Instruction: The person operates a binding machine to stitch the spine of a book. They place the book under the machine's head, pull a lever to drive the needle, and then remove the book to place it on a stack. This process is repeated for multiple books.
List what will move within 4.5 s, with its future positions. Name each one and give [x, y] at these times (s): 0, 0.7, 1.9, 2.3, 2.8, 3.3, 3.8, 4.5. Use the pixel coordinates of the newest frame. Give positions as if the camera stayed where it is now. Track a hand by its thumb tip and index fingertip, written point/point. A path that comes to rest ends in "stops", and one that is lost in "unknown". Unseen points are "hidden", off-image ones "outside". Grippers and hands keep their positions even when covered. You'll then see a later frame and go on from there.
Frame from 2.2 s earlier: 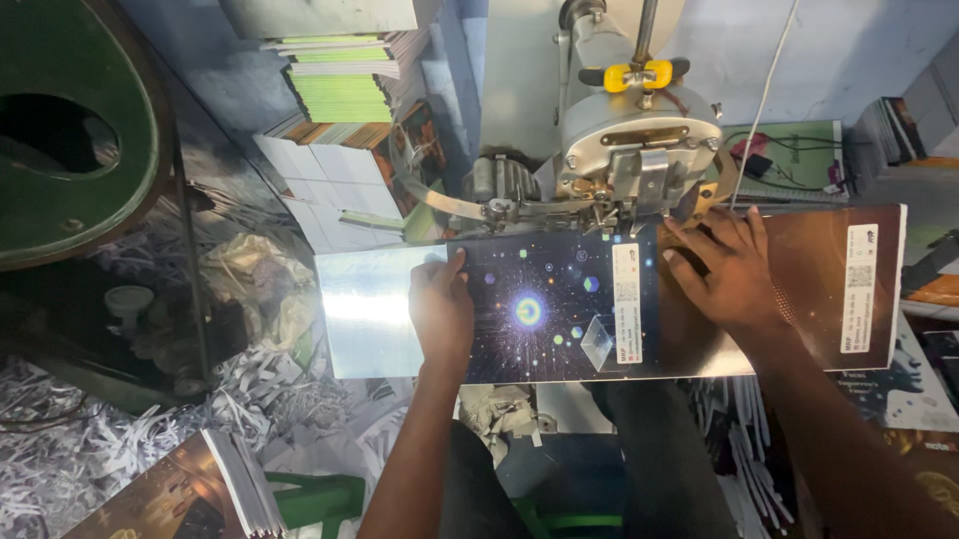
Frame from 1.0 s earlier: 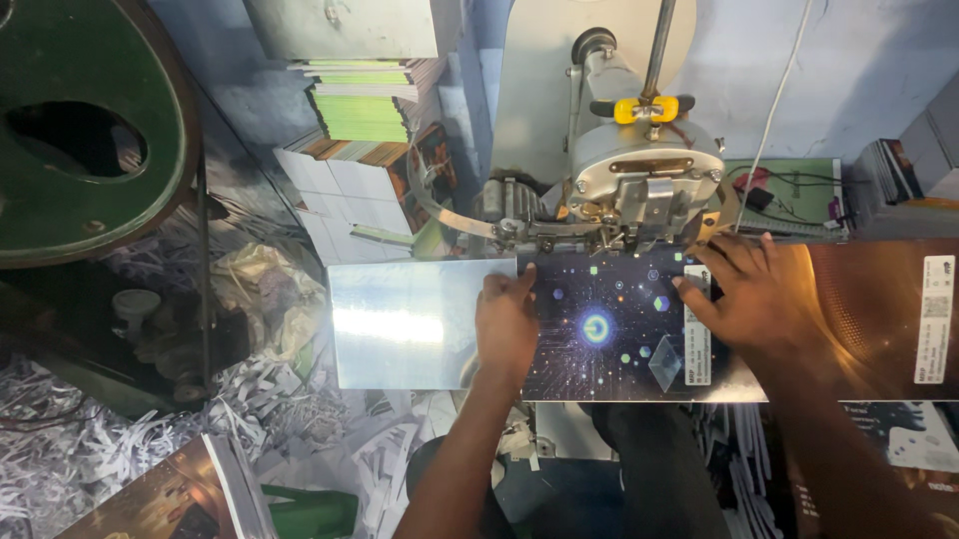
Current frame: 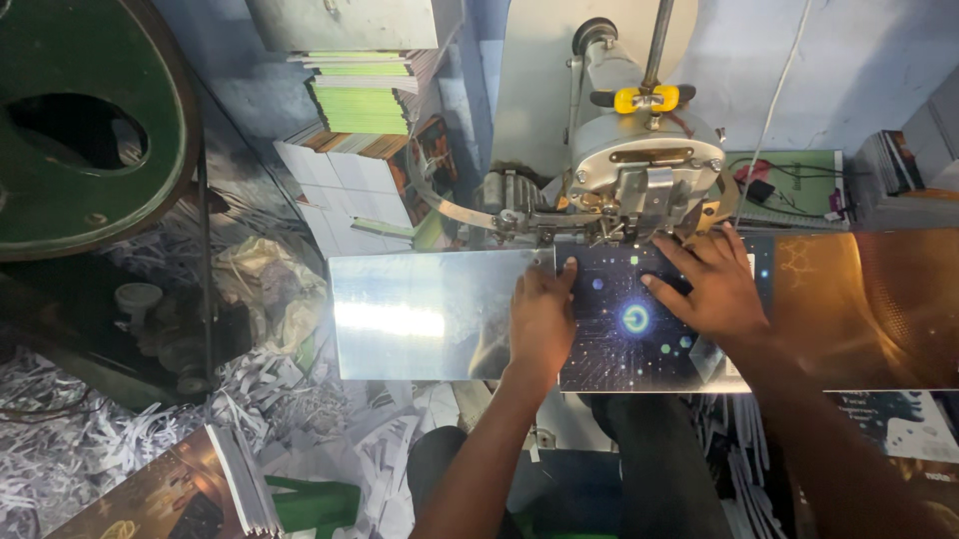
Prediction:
long blue and brown booklet: [776, 311] [813, 313] [949, 361] outside outside outside outside hidden
left hand: [563, 297]/[575, 262] [596, 317]/[604, 277] [595, 323]/[601, 279] [597, 326]/[605, 280] [595, 325]/[602, 280] [591, 329]/[593, 287] [496, 340]/[492, 310] [335, 433]/[317, 406]
right hand: [648, 286]/[658, 237] [686, 286]/[701, 243] [934, 317]/[940, 279] outside [905, 419]/[933, 384] [855, 353]/[862, 342] [577, 337]/[563, 311] [429, 301]/[421, 253]

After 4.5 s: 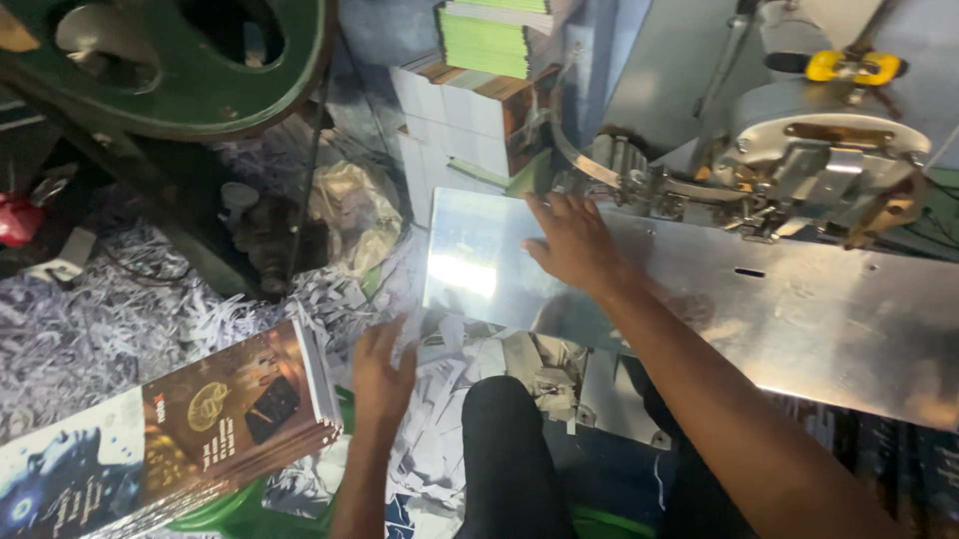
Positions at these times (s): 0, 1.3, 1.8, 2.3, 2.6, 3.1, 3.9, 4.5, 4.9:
long blue and brown booklet: [150, 442] [141, 459] [218, 449] [252, 440] [264, 438] [255, 437] [278, 418] [309, 384] [277, 424]
left hand: [412, 347]/[401, 318] [279, 430]/[277, 427] [379, 453]/[380, 421] [361, 372]/[350, 351] [365, 356]/[362, 335] [350, 358]/[339, 339] [112, 445]/[86, 470] [103, 483]/[116, 459] [46, 451]/[68, 454]
right hand: [526, 245]/[530, 195] [528, 252]/[530, 204] [411, 395]/[407, 397] [439, 400]/[436, 370] [447, 400]/[445, 368] [440, 407]/[436, 379] [489, 411]/[486, 432] [544, 346]/[544, 356] [571, 335]/[566, 359]

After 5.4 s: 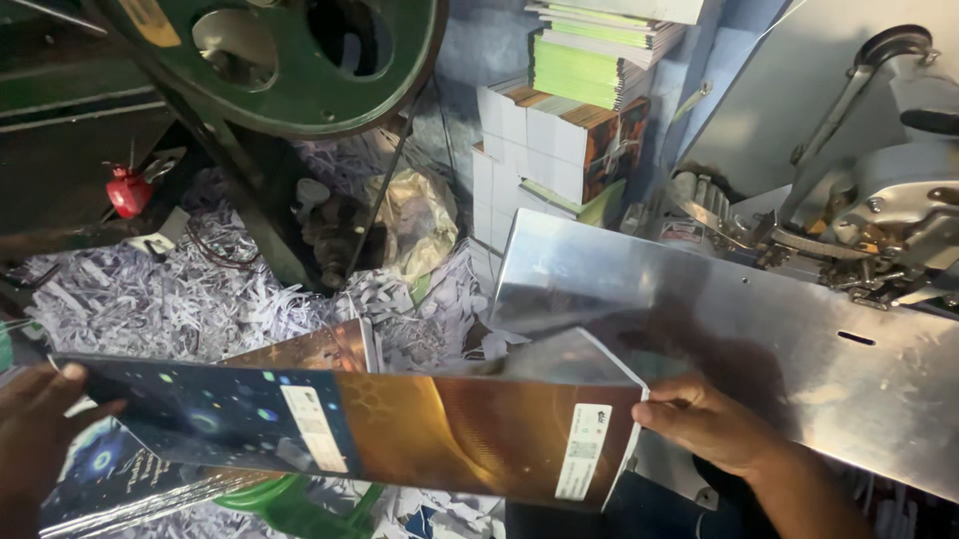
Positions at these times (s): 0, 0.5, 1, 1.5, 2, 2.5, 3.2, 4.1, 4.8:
long blue and brown booklet: [345, 424] [362, 224] [470, 248] [533, 285] [583, 291] [617, 303] [623, 304] [706, 330] [726, 336]
left hand: [70, 367]/[85, 384] [143, 146]/[134, 141] [332, 165]/[322, 157] [403, 195]/[397, 195] [441, 191]/[441, 198] [464, 199]/[464, 206] [469, 201]/[470, 207] [529, 221]/[531, 193] [544, 227]/[553, 202]
right hand: [640, 410]/[626, 421] [634, 306]/[629, 315] [674, 273]/[662, 279] [752, 290]/[750, 315] [828, 306]/[822, 325] [875, 327]/[919, 298] [884, 340]/[897, 303] outside outside

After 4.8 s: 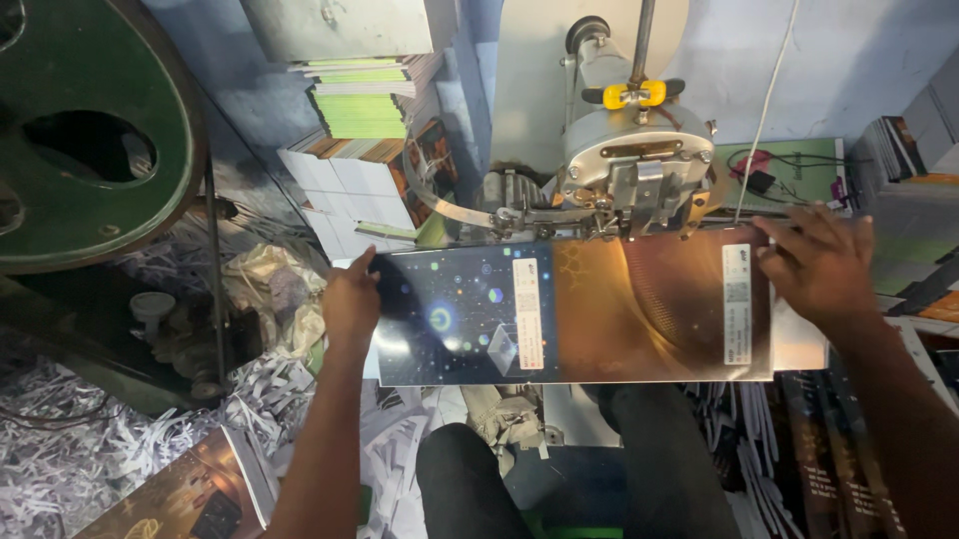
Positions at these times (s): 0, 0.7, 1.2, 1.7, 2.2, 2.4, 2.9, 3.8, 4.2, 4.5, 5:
long blue and brown booklet: [556, 311] [587, 311] [610, 309] [653, 308] [678, 308] [702, 306] [732, 307] [795, 300] [805, 299] [805, 301] [865, 294]
left hand: [372, 275]/[371, 249] [399, 275]/[395, 249] [414, 292]/[420, 270] [453, 288]/[463, 268] [475, 288]/[482, 267] [497, 289]/[504, 264] [521, 290]/[529, 261] [583, 296]/[589, 261] [588, 295]/[594, 259] [584, 297]/[591, 259] [586, 310]/[588, 268]
right hand: [767, 259]/[764, 225] [802, 258]/[806, 227] [673, 264]/[675, 235] [692, 266]/[693, 230] [665, 267]/[669, 228] [657, 272]/[657, 230] [684, 270]/[688, 235] [675, 270]/[680, 228] [683, 270]/[688, 232] [749, 285]/[720, 217] [850, 266]/[844, 221]

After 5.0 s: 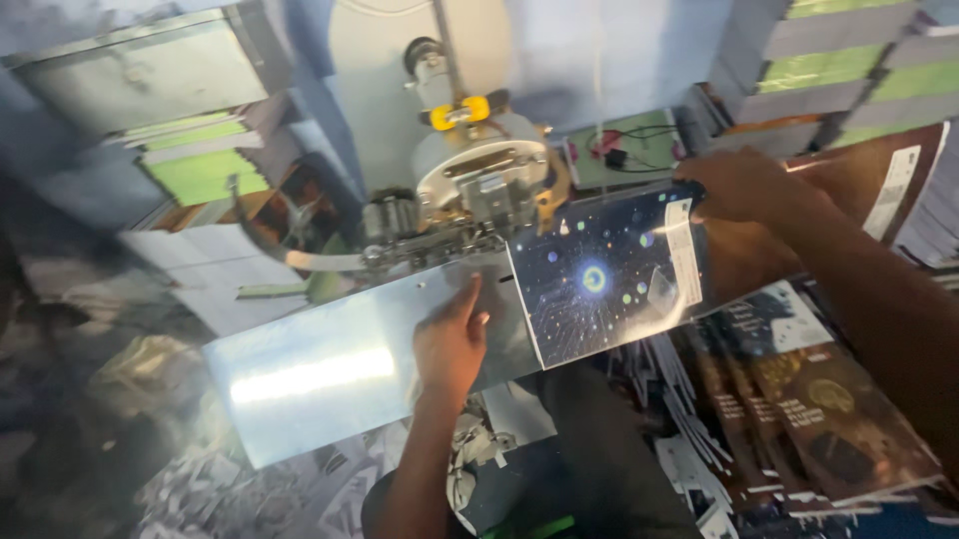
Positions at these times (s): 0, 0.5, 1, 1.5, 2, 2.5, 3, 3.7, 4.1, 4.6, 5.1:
long blue and brown booklet: [712, 243] [856, 323] outside outside outside outside hidden hidden hidden hidden hidden
left hand: [484, 317]/[475, 277] [488, 320]/[481, 277] [485, 321]/[476, 280] [491, 327]/[481, 282] [455, 322]/[442, 304] [400, 346]/[391, 337] [336, 398]/[315, 373] [254, 505]/[220, 486] outside outside outside
right hand: [699, 220]/[686, 183] [870, 291]/[877, 271] [934, 296]/[952, 221] [722, 327]/[727, 298] [677, 286]/[672, 252] [508, 311]/[486, 288] [372, 347]/[340, 318] [327, 342]/[314, 301] [321, 349]/[311, 304] [330, 349]/[315, 303] [319, 359]/[303, 316]

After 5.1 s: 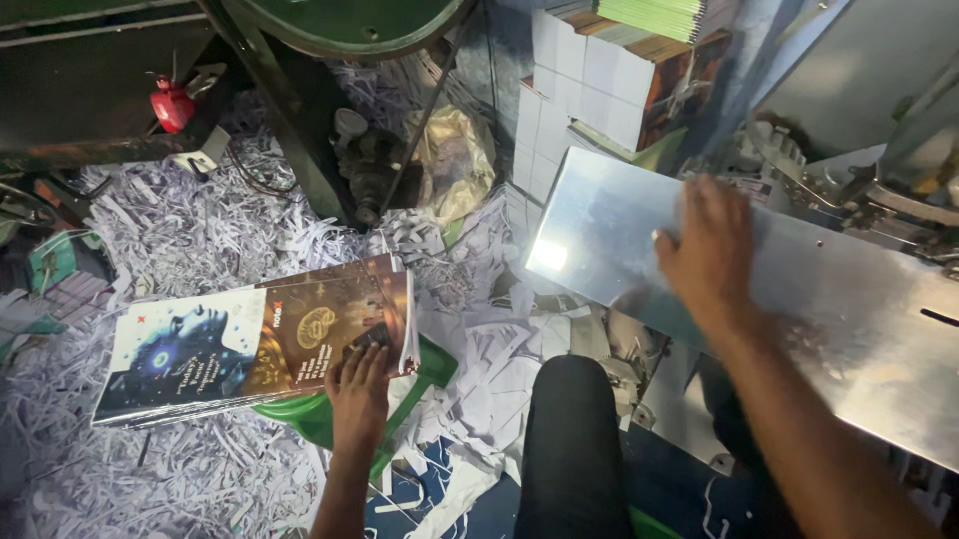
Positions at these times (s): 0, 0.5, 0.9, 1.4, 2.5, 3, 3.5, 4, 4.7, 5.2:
long blue and brown booklet: [261, 341] [317, 351] [338, 355] [361, 353] [366, 348] [406, 330] [410, 314] [428, 301] [411, 310] [378, 280]
left hand: [382, 376]/[381, 348] [448, 398]/[447, 370] [475, 419]/[478, 389] [457, 305]/[455, 278] [383, 290]/[367, 262] [196, 354]/[229, 348] [149, 333]/[207, 313] [173, 331]/[226, 310] [172, 302]/[162, 274] [77, 212]/[94, 217]
right hand: [653, 230]/[682, 182] [469, 336]/[468, 349] [485, 361]/[478, 342] [503, 360]/[498, 332] [527, 382]/[523, 399] [570, 364]/[569, 376] [600, 350]/[598, 361] [627, 345]/[624, 353] [633, 345]/[638, 364] [645, 334]/[621, 325]

